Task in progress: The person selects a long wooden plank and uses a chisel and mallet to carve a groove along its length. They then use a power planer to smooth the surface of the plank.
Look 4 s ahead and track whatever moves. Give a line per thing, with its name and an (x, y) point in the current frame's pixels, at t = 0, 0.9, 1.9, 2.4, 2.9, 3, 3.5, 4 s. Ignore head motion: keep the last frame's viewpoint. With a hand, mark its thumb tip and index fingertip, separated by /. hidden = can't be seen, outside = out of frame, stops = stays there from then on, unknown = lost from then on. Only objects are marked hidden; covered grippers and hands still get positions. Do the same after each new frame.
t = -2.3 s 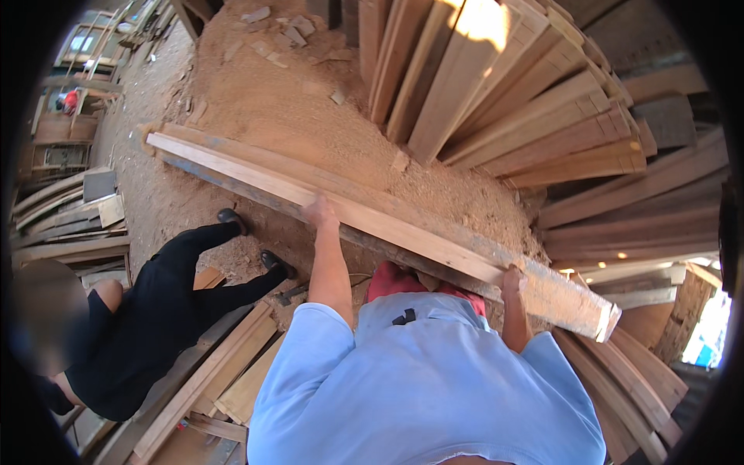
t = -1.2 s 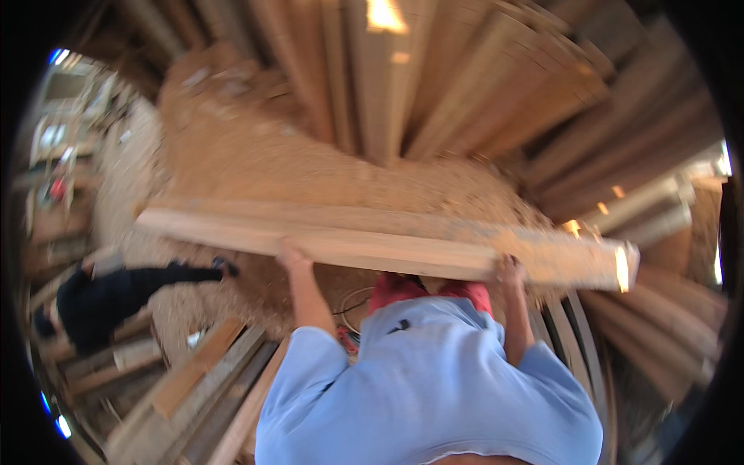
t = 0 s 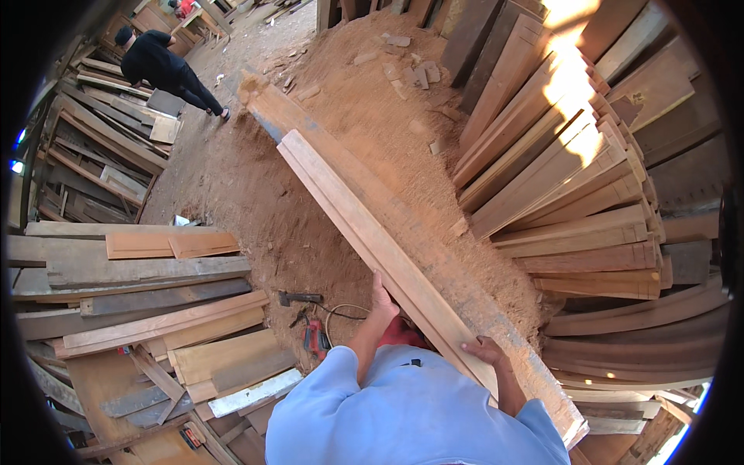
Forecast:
long pale wooden plank: (384, 256) (403, 238) (245, 173) (305, 102) (395, 118) (406, 111) (526, 221) (555, 291)
left hand: (374, 270)/(393, 268) (405, 301)/(433, 278) (211, 254)/(245, 199) (300, 239)/(318, 189) (341, 215)/(358, 206) (352, 213)/(369, 208) (387, 261)/(395, 270) (409, 275)/(406, 286)
right hand: (462, 347)/(470, 345) (473, 386)/(494, 372) (360, 312)/(378, 282) (284, 258)/(333, 116) (345, 293)/(388, 172) (349, 295)/(390, 177) (445, 432)/(511, 243) outside/(601, 382)

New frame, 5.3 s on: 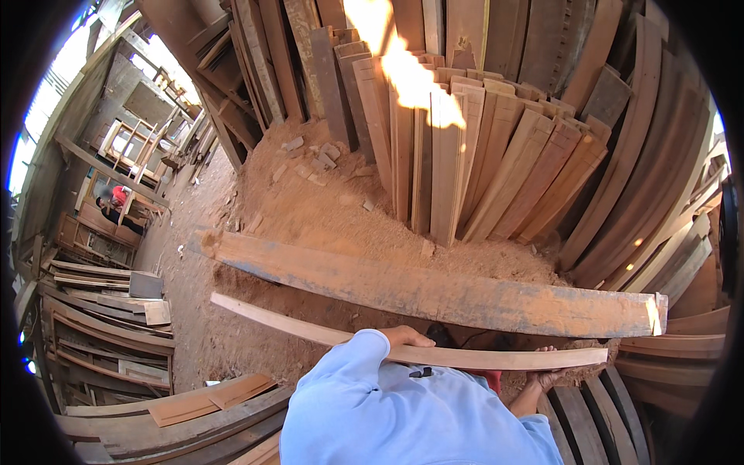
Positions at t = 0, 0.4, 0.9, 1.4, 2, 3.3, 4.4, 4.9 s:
long pale wooden plank: (401, 352) (422, 332) (438, 320) (415, 317) (382, 295) (364, 285) (397, 291) (365, 285)
left hand: (431, 343)/(424, 345) (438, 327)/(423, 326) (431, 317)/(421, 302) (445, 315)/(436, 311) (411, 285)/(398, 277) (354, 285)/(344, 287) (494, 331)/(484, 307) (506, 316)/(496, 307)
right hand: (572, 367)/(557, 349) (568, 374)/(557, 351) (565, 356)/(555, 343) (566, 355)/(552, 347) (543, 314)/(536, 314) (530, 313)/(543, 315) (535, 322)/(537, 324) (517, 270)/(517, 269)

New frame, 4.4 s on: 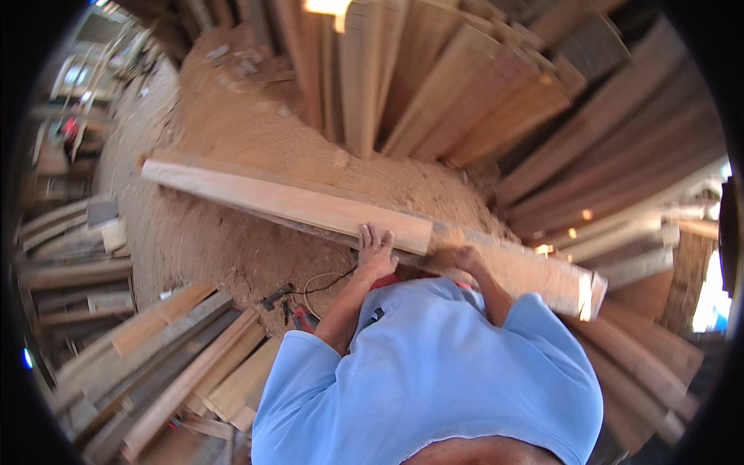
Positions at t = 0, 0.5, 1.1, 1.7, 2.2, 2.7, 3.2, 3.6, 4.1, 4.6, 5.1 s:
long pale wooden plank: (296, 203) (269, 194) (260, 179) (268, 174) (254, 195) (168, 176) stops
left hand: (395, 259)/(389, 232) (412, 246)/(405, 232) (375, 301)/(386, 302) (366, 316)/(382, 316) (363, 323)/(377, 317) (381, 316)/(395, 323) (366, 317)/(373, 327) (316, 320)/(328, 324) (276, 322)/(289, 322) (248, 308)/(259, 303) (243, 306)/(250, 298)
right hand: (453, 255)/(455, 258) (435, 198)/(437, 196) (396, 223)/(389, 192) (398, 218)/(401, 198) (371, 243)/(377, 224) (378, 317)/(394, 304) (359, 318)/(373, 308) (303, 330)/(322, 315) (269, 328)/(281, 313) (236, 307)/(244, 297) (240, 263)/(245, 256)

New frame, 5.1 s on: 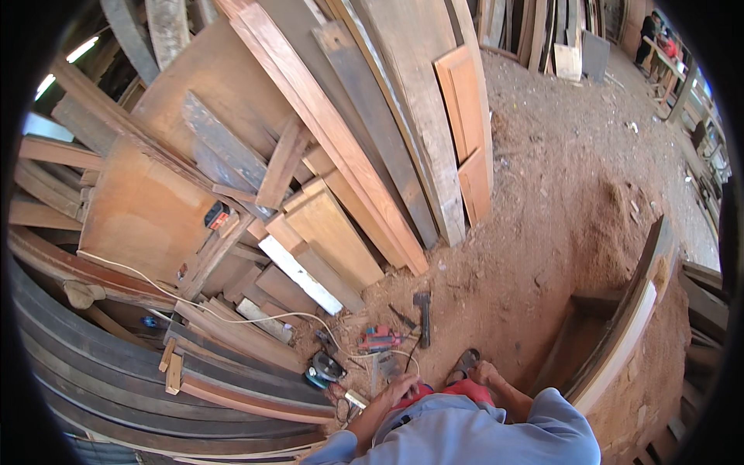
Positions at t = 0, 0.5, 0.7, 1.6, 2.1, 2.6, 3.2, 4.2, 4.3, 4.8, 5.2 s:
dark wedge-headed mallet: (423, 314) (423, 314) (423, 314) (426, 309) (442, 324) (454, 342) (495, 390) outside outside outside outside
dark-handled chisel with pale butt: (403, 316) (403, 316) (403, 316) (404, 319) (401, 316) (410, 343) (420, 341) (398, 435) (395, 439) (372, 464) (354, 464)
left hand: (417, 376)/(422, 383) (401, 365)/(402, 370) (402, 351)/(400, 353) (411, 328)/(410, 322) (409, 324)/(409, 321) (417, 356)/(419, 348) (420, 354)/(428, 336) (399, 441)/(400, 430) (395, 445)/(397, 434) outside/(378, 462) outside/(356, 461)
right hand: (468, 371)/(473, 371) (454, 372)/(454, 371) (443, 353)/(445, 348) (424, 334)/(423, 328) (445, 344)/(448, 341) (444, 354)/(444, 357) (479, 386)/(483, 387) outside outside outside outside

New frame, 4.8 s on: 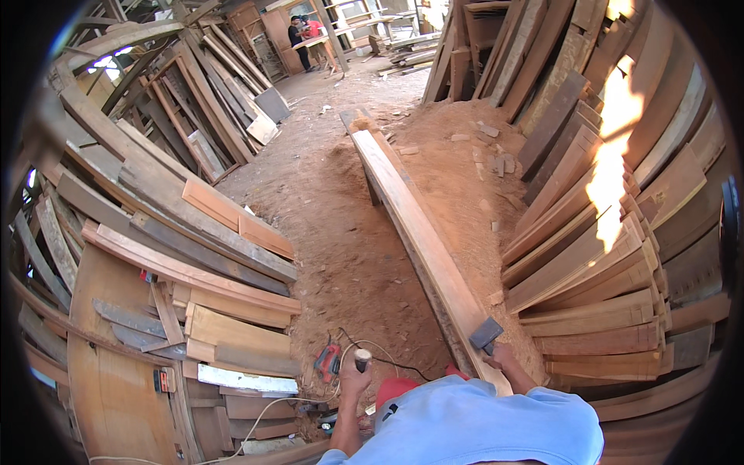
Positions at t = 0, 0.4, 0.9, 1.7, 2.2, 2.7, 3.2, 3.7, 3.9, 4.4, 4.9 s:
dark wedge-headed mallet: (487, 342) (496, 341) (512, 355) (513, 364) (518, 361) (513, 370) (504, 364) (544, 371) (534, 381) (539, 387) (609, 421)
dark-handled chisel with pale butt: (362, 360) (385, 396) (398, 442) (418, 463) (449, 463) outside (444, 462) (446, 464) outside (449, 464) (463, 452)
left hand: (371, 363)/(363, 356) (394, 401)/(387, 396) (404, 449)/(397, 441) outside/(419, 459) outside/(449, 463) (455, 464)/(445, 464) (452, 461)/(442, 459) (454, 463)/(445, 461) (453, 464)/(444, 462) (457, 464)/(448, 461) (472, 456)/(463, 450)
right hand: (482, 362)/(495, 353) (489, 362)/(504, 349) (510, 371)/(516, 362) (507, 383)/(518, 376) (508, 382)/(524, 370) (502, 387)/(519, 375) (497, 380)/(511, 368) (533, 374)/(538, 376) (528, 386)/(535, 384) (532, 392)/(537, 392) (600, 424)/(604, 412)

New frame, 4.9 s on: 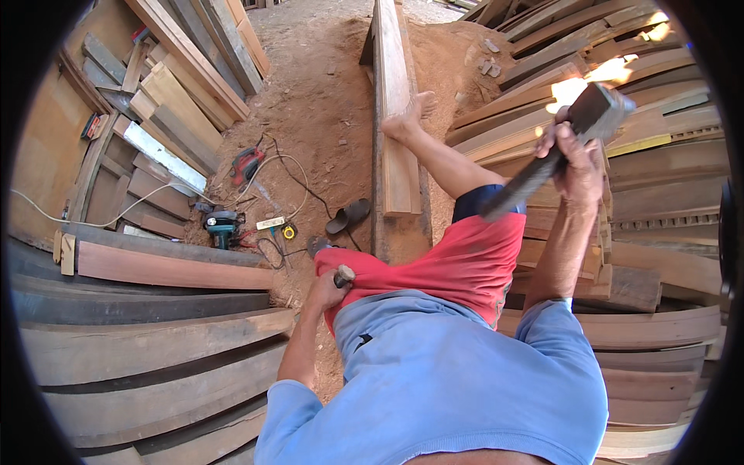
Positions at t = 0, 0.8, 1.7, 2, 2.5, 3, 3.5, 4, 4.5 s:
dark wedge-headed mallet: (570, 142) (446, 222) (536, 196) (535, 222) (536, 217) (534, 217) (522, 201) (559, 167) (563, 143)
dark-handled chisel with pale butt: (343, 277) (342, 279) (392, 159) (397, 158) (415, 163) (417, 158) stops
left hand: (351, 286)/(343, 276) (348, 290)/(337, 279) (410, 155)/(405, 156) (414, 155)/(410, 156) (430, 161)/(422, 155) (433, 152)/(426, 153) stops
right hand: (557, 129)/(559, 124) (411, 218)/(421, 216) (495, 201)/(501, 197) (499, 223)/(505, 224) (502, 223)/(507, 226) (500, 224)/(506, 223) (497, 219)/(502, 216) (527, 180)/(531, 174) (537, 140)/(541, 136)

